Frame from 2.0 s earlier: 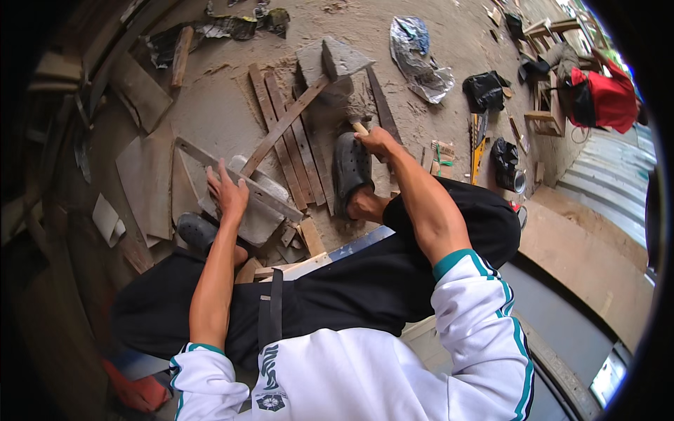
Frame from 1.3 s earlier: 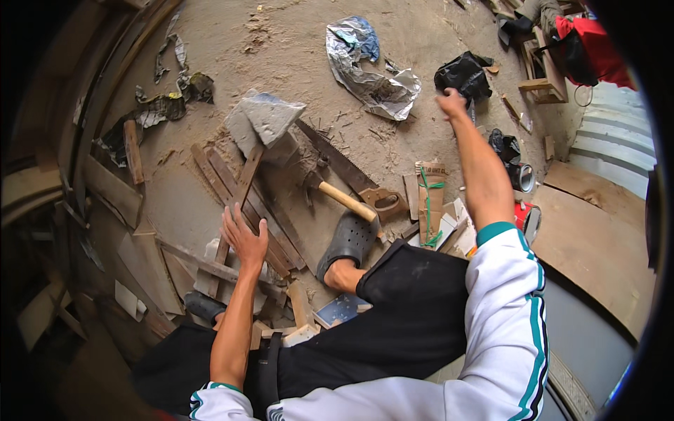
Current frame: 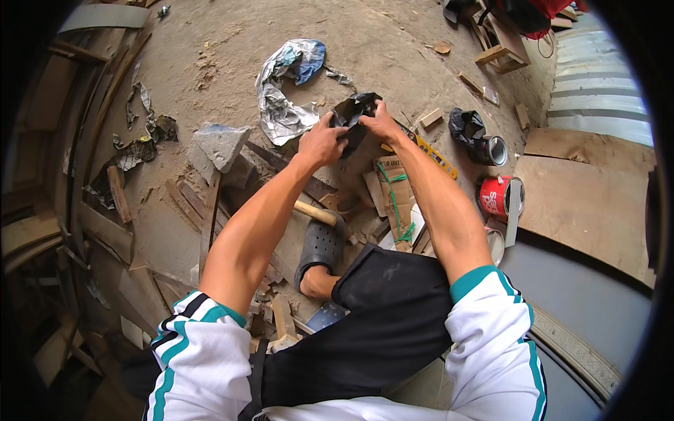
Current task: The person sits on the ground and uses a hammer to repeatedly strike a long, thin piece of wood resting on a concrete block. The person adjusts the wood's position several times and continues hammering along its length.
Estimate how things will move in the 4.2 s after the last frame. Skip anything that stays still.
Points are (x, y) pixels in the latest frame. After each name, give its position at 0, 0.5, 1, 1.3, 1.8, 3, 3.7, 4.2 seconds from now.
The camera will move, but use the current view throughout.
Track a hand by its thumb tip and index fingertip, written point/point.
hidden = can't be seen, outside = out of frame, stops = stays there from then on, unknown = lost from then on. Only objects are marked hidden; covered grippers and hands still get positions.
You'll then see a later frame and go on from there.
black plastic bag with handles: (354, 116) (337, 126) (336, 118) (325, 127) (335, 119) stops
left hand: (347, 143)/(345, 131) (320, 146)/(312, 149) (317, 132)/(305, 124) (309, 155)/(299, 129) (317, 141)/(307, 107) (323, 128)/(308, 97) (304, 145)/(287, 122) (301, 156)/(287, 135)
right hand: (362, 116)/(372, 101) (350, 142)/(336, 126) (332, 157)/(335, 152) (340, 137)/(337, 129) (351, 121)/(347, 113) (348, 114)/(349, 110) (355, 111)/(353, 106) (346, 120)/(340, 118)

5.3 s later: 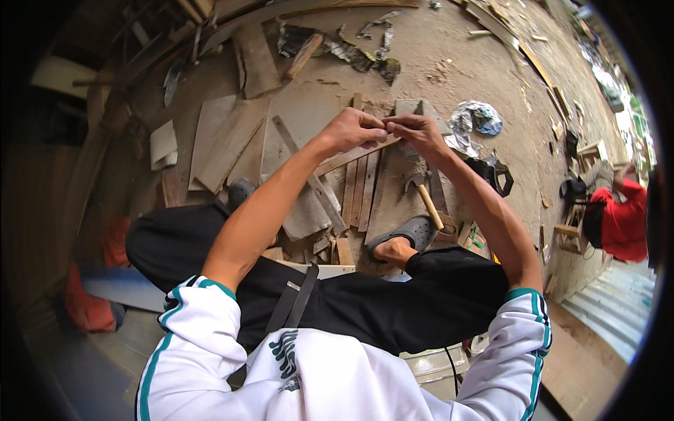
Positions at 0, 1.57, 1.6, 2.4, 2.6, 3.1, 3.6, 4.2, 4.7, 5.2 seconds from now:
claw hammer with wooden handle: (425, 197) (413, 206) (411, 206) (409, 200) (410, 202) (368, 199) (355, 211) stops
small metal nail: (385, 127) (330, 128) (330, 128) (331, 126) (311, 128) (295, 169) (300, 175) (303, 171) (305, 167) (301, 164)
left hand: (385, 132)/(386, 133) (324, 137)/(323, 135) (326, 135)/(326, 134) (329, 128)/(328, 125) (317, 130)/(317, 132) (301, 169)/(301, 171) (305, 174)/(304, 176) (317, 173)/(317, 168) (309, 172)/(308, 170) (305, 166)/(302, 164)
right hand: (390, 126)/(384, 121) (407, 206)/(417, 214) (407, 208)/(418, 215) (403, 204)/(411, 216) (403, 203)/(413, 213) (353, 206)/(368, 209) (343, 223)/(358, 215) (349, 224)/(355, 214) (355, 222)/(361, 211) (351, 225)/(360, 211)

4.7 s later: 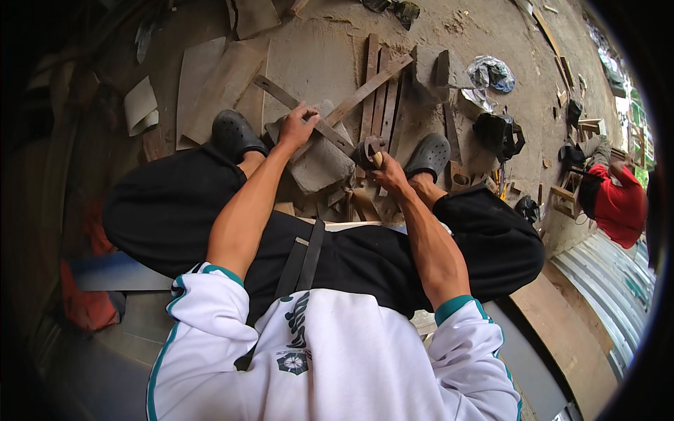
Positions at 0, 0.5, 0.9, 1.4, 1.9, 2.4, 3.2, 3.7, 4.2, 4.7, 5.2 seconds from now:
small metal nail: (313, 114) (308, 111) (308, 106) (308, 114) (306, 120) (312, 122) (317, 123) (317, 122) (317, 123) (313, 127) (314, 128)

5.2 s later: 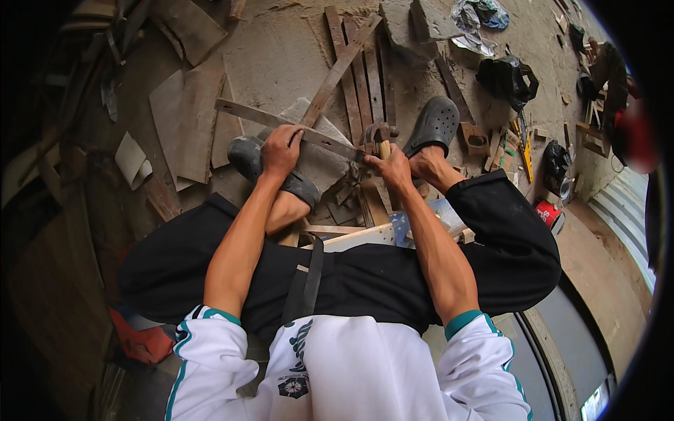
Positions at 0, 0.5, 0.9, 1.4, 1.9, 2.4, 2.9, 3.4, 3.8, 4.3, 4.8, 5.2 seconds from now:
claw hammer with wooden handle: (384, 147) (394, 140) (357, 142) (334, 145) (339, 147) (334, 146) (337, 145) (343, 142) (345, 144) (339, 150) (357, 140) (337, 148)
small metal nail: (296, 132) (299, 132) (304, 129) (308, 127) (309, 126) (309, 128) (309, 126) (310, 127) hidden hidden hidden hidden
left hand: (300, 132)/(300, 127) (303, 131)/(303, 126) (304, 133)/(308, 126) (308, 131)/(312, 123) (307, 131)/(311, 123) (308, 130)/(310, 123) (308, 131)/(310, 124) (310, 129)/(311, 123) (290, 113)/(281, 91) (303, 110)/(283, 99) (261, 90)/(213, 117) (256, 96)/(248, 108)
right hand: (366, 158)/(382, 153) (379, 140)/(391, 141) (339, 140)/(352, 147) (319, 147)/(335, 156) (322, 152)/(331, 151) (322, 151)/(333, 152) (322, 150)/(326, 148) (332, 149)/(339, 149) (332, 150)/(340, 154) (325, 153)/(334, 156) (340, 140)/(350, 147) (322, 152)/(333, 150)

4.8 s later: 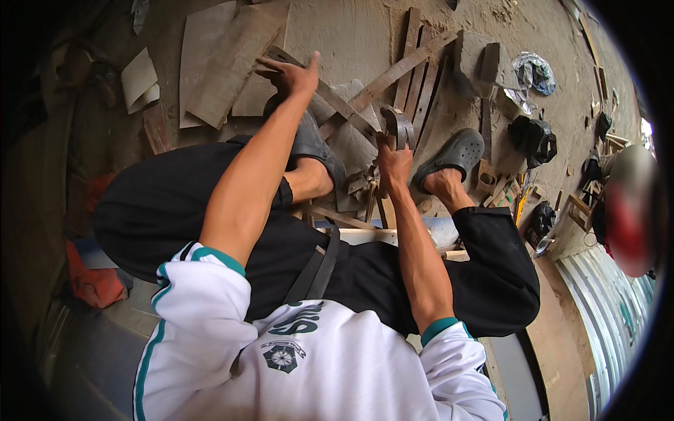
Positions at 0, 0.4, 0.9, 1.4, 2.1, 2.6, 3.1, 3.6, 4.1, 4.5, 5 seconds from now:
claw hammer with wooden handle: (394, 141) (376, 142) (383, 144) (390, 150) (369, 161) (371, 145) (381, 144) (392, 145) (375, 143) (372, 141) (396, 122)
left hand: (316, 54)/(254, 62) (302, 58)/(288, 67) (300, 60)/(287, 68) (303, 61)/(291, 69) (300, 64)/(286, 71) (303, 60)/(290, 67) (301, 55)/(287, 62) (301, 61)/(288, 68) (304, 61)/(290, 66) (305, 61)/(290, 66) (305, 54)/(267, 65)
right hand: (379, 135)/(383, 144) (362, 141)/(371, 142) (368, 139)/(371, 142) (368, 136)/(369, 140) (354, 160)/(358, 162) (360, 136)/(363, 141) (370, 139)/(370, 143) (375, 133)/(376, 137) (367, 147)/(372, 152) (364, 140)/(369, 150) (379, 119)/(388, 120)

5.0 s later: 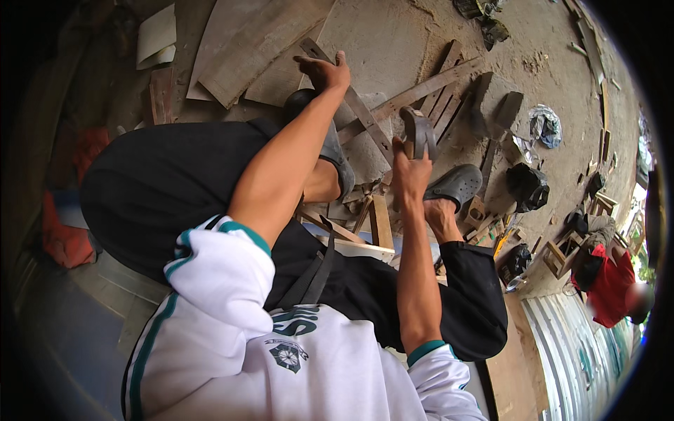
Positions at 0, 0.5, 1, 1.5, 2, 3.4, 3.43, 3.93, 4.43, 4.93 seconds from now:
claw hammer with wooden handle: (413, 145) (408, 93) (398, 111) (391, 143) (407, 157) (370, 141) (369, 139) (360, 139) (351, 142) (366, 151)
dark wooden slat with holes: (359, 109) (373, 112) (370, 113) (367, 111) (367, 113) (361, 116) stops
left hand: (338, 54)/(296, 54) (354, 52)/(318, 56) (336, 51)/(320, 57) (333, 53)/(318, 57) (331, 51)/(319, 58) (326, 52)/(316, 57) (325, 52)/(315, 57) (323, 52)/(310, 58) stops
right hand: (398, 139)/(404, 141) (388, 99)/(397, 107) (387, 123)/(392, 128) (378, 144)/(384, 140) (394, 153)/(395, 152) (367, 151)/(373, 147) (365, 150)/(371, 146) (360, 152)/(368, 146) (359, 155)/(366, 147) (357, 163)/(367, 153)

